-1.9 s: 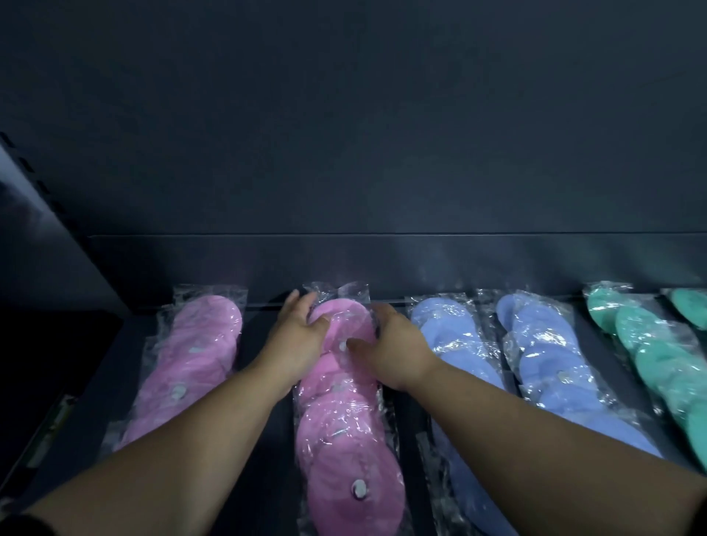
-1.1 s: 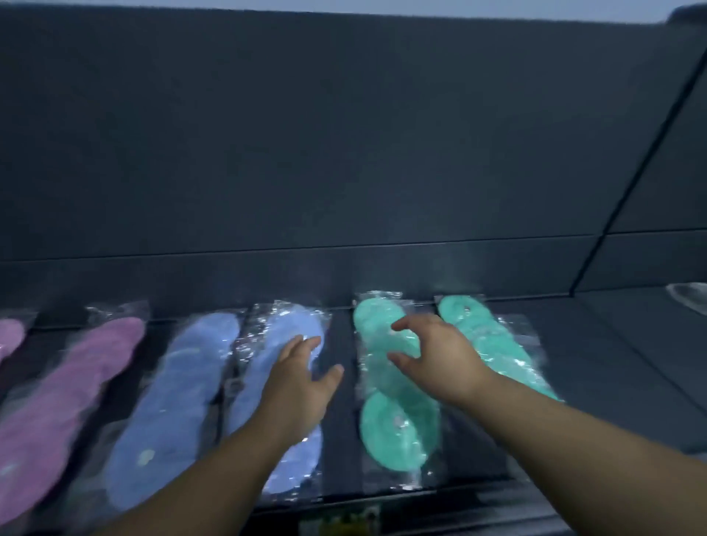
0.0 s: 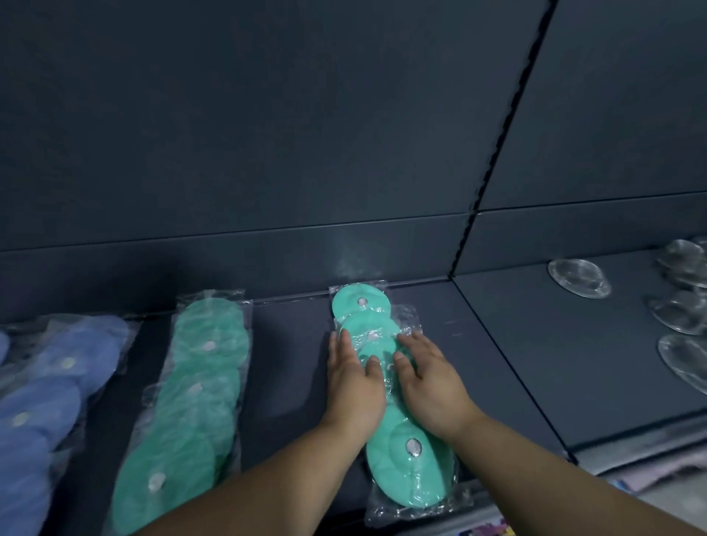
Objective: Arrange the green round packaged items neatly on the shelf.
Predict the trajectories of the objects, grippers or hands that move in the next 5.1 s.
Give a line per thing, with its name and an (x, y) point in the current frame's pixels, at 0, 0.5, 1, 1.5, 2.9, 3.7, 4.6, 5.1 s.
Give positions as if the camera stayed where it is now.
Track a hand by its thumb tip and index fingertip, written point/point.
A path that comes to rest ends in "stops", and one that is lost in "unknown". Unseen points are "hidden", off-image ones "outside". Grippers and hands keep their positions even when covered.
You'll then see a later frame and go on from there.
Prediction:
row of green packaged discs: (389, 392) (413, 381) (411, 381) (415, 379) (419, 380) (426, 381) stops
left hand: (370, 353)/(340, 323) (390, 319)/(353, 307) (383, 303)/(360, 287) (384, 308)/(387, 313) (390, 321)/(384, 310) (409, 361)/(405, 334) (427, 409)/(420, 384) (440, 424)/(406, 374)
right hand: (397, 351)/(398, 330) (447, 318)/(442, 299) (426, 305)/(420, 282) (417, 288)/(404, 266) (427, 317)/(422, 301) (456, 351)/(449, 339) (466, 400)/(471, 375) (457, 403)/(461, 362)

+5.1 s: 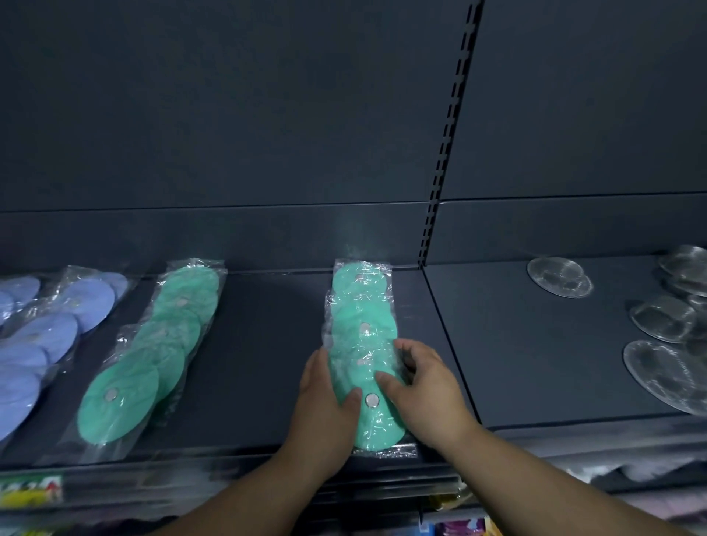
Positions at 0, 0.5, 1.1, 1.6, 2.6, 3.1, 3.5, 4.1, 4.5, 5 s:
row of green packaged discs: (365, 349) (366, 348) (366, 340) (369, 340) (381, 334) stops
row of green packaged discs: (158, 344) (158, 344) (158, 344) (158, 344) (163, 348) (181, 349) (220, 344) (207, 338) stops
left hand: (356, 386)/(336, 341) (364, 378)/(329, 330) (374, 377)/(351, 330) (368, 336)/(340, 307) (152, 354)/(137, 330) (161, 295)/(160, 286) (205, 294)/(212, 287) (175, 358)/(169, 336) (179, 390)/(175, 357) (186, 330)/(186, 316)
right hand: (377, 371)/(394, 338) (370, 363)/(392, 324) (379, 355)/(404, 313) (382, 336)/(396, 311) (155, 364)/(192, 321) (187, 306)/(211, 285) (231, 302)/(250, 283) (209, 354)/(244, 354) (218, 375)/(233, 373) (221, 326)/(249, 308)

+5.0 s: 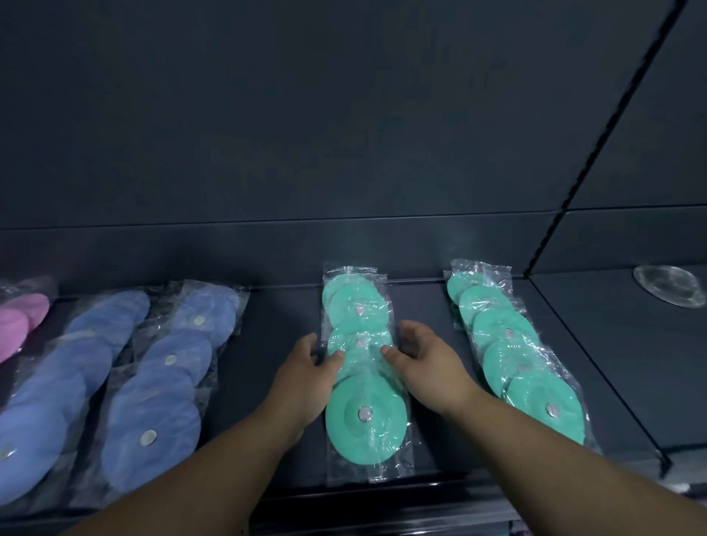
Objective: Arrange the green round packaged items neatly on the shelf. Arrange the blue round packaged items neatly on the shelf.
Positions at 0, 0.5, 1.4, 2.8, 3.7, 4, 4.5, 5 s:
row of green packaged discs: (361, 359) (360, 364) (360, 372) (365, 357) (385, 346) stops
row of blue packaged discs: (169, 376) (169, 376) (169, 376) (169, 376) (169, 376) (177, 378) (214, 376) (221, 376)
left hand: (341, 349)/(328, 334) (340, 326)/(321, 320) (348, 315)/(340, 298) (352, 433)/(329, 373) (153, 435)/(137, 390) (153, 425)/(135, 373) (194, 417)/(171, 354) (177, 369)/(163, 329)
right hand: (379, 345)/(392, 324) (378, 324)/(388, 312) (372, 315)/(383, 297) (361, 445)/(389, 367) (258, 456)/(268, 388) (159, 441)/(198, 386) (218, 434)/(257, 378) (221, 375)/(247, 343)

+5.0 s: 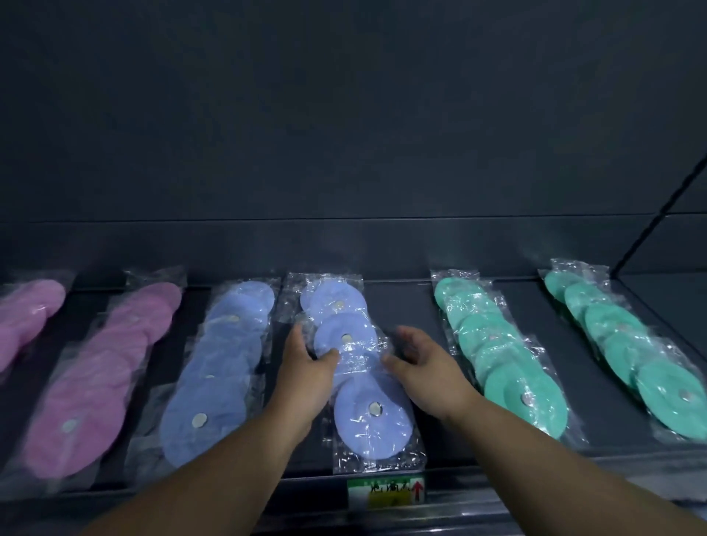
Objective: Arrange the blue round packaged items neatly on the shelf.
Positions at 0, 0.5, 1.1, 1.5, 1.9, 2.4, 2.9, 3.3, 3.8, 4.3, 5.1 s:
row of blue packaged discs: (355, 360) (362, 363) (363, 369) (364, 367) (367, 365) (369, 365) (370, 368) (367, 368) (366, 369) (371, 369) (365, 370)
left hand: (335, 350)/(312, 314) (344, 315)/(321, 293) (328, 286)/(308, 271) (330, 296)/(338, 289) (328, 294)/(327, 278) (348, 289)/(340, 271) (366, 314)/(344, 279) (358, 304)/(335, 266) (358, 308)/(338, 277) (354, 325)/(336, 288) (341, 401)/(333, 353)
right hand: (377, 356)/(388, 329) (388, 325)/(387, 308) (375, 291)/(372, 280) (367, 287)/(364, 283) (380, 290)/(378, 282) (373, 299)/(377, 285) (376, 316)/(376, 308) (367, 300)/(375, 271) (366, 303)/(373, 284) (386, 314)/(386, 288) (374, 409)/(396, 366)

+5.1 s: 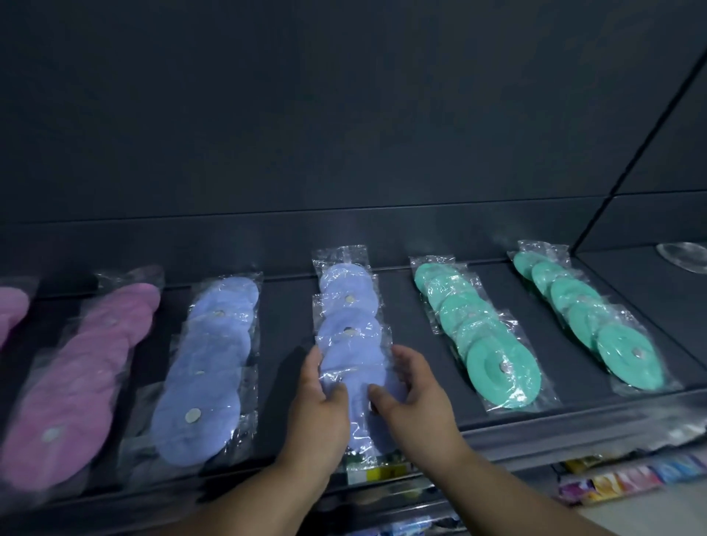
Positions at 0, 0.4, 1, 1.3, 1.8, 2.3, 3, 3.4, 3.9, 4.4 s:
row of blue packaged discs: (355, 354) (360, 350) (363, 342) (361, 347) (359, 343) (362, 336) (359, 342) (360, 342) (360, 340) (358, 331)
left hand: (335, 385)/(324, 340) (347, 366)/(324, 325) (348, 366)/(324, 331) (356, 382)/(328, 347) (346, 351)/(316, 324) (361, 336)/(339, 307) (345, 302)/(317, 289) (349, 311)/(327, 288) (345, 347)/(340, 319) (219, 403)/(212, 361)
right hand: (367, 389)/(385, 347) (371, 374)/(386, 331) (394, 336)/(393, 326) (388, 355)/(390, 348) (373, 342)/(385, 310) (367, 329)/(384, 297) (364, 285)/(383, 278) (364, 315)/(371, 293) (361, 359)/(358, 325) (323, 381)/(315, 347)

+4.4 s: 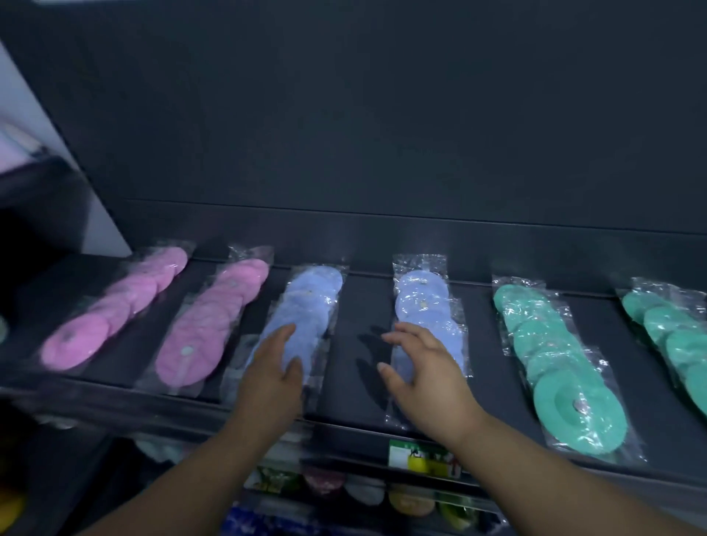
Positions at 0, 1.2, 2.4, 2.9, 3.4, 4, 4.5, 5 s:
row of blue packaged discs: (296, 326) (307, 333) (321, 337) (317, 333) (311, 324) (321, 331) stops
left hand: (296, 358)/(297, 324) (278, 315)/(261, 298) (284, 310)/(278, 294) (276, 344)/(272, 320) (281, 333)/(285, 332) (294, 352)/(295, 331) (288, 359)/(288, 331) (299, 363)/(280, 320)
right hand: (381, 364)/(379, 333) (318, 315)/(331, 303) (344, 297)/(358, 282) (339, 350)/(340, 341) (317, 321)/(344, 300) (311, 365)/(345, 340) (302, 379)/(343, 331) (310, 376)/(349, 322)

